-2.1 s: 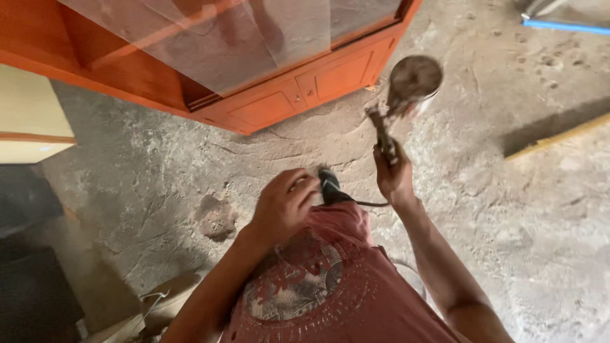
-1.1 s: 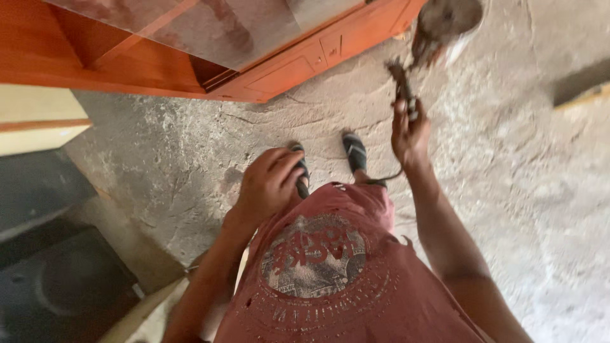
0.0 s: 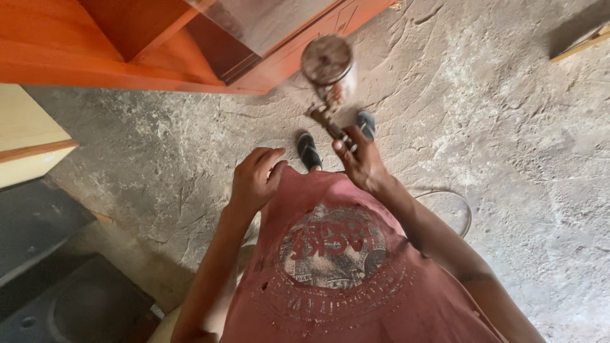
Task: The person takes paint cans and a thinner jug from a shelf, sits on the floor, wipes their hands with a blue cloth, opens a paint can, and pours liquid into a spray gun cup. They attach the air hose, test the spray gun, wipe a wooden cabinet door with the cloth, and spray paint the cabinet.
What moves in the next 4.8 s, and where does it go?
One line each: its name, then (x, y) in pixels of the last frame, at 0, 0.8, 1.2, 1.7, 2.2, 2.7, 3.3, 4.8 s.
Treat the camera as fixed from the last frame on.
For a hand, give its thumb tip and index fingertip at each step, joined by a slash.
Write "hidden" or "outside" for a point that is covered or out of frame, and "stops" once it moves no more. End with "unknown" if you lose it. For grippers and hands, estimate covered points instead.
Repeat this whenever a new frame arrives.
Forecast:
metal spray gun with paint cup: (329, 95) outside outside (570, 24) (574, 69) (567, 60) (551, 63) (531, 117)
sliding glass cabinet door: (262, 19) (262, 19) (262, 19) (262, 19) outside outside outside outside
air hose: (456, 196) (461, 138) (469, 123) (481, 161) (469, 188) (471, 184) (469, 187) (515, 211)
left hand: (283, 163)/(281, 149) (345, 138)/(344, 122) (336, 143)/(332, 128) (200, 74)/(161, 63) (241, 40)/(204, 18) (230, 38)/(208, 22) (266, 1)/outside outside
right hand: (336, 140)/(340, 133) (483, 28)/(460, 45) outside/(505, 10) (545, 77)/(517, 65) (539, 117)/(512, 105) (534, 110)/(514, 95) (519, 112)/(492, 107) (494, 156)/(485, 147)

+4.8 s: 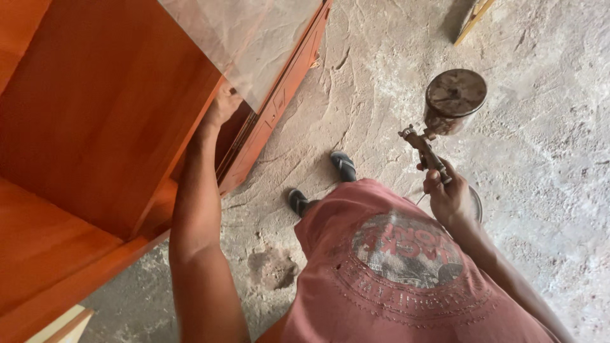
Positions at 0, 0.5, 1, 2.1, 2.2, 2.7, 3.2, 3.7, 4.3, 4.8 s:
metal spray gun with paint cup: (440, 124) (440, 119) (359, 105) (309, 204) (308, 208) (304, 204) (305, 210) (308, 217) (305, 193) (340, 130)
sliding glass cabinet door: (248, 40) (243, 36) (231, 35) (278, 36) (283, 33) (284, 28) (282, 24) (281, 22) (288, 34) (288, 34)
air hose: (477, 202) (407, 187) hidden (377, 153) (377, 156) (378, 155) (373, 162) (372, 167) (370, 162) (384, 185)
left hand: (258, 76)/(253, 66) (262, 52)/(257, 52) (377, 139)/(368, 129) (321, 193)/(321, 192) (320, 196)/(321, 194) (317, 194)/(317, 192) (319, 200)/(318, 198) (320, 207)/(318, 204) (322, 187)/(328, 185) (348, 160)/(340, 167)
right hand: (432, 167)/(424, 159) (433, 167)/(429, 149) (382, 137)/(377, 116) outside outside outside outside outside (358, 139)/(331, 109) (355, 143)/(345, 143)

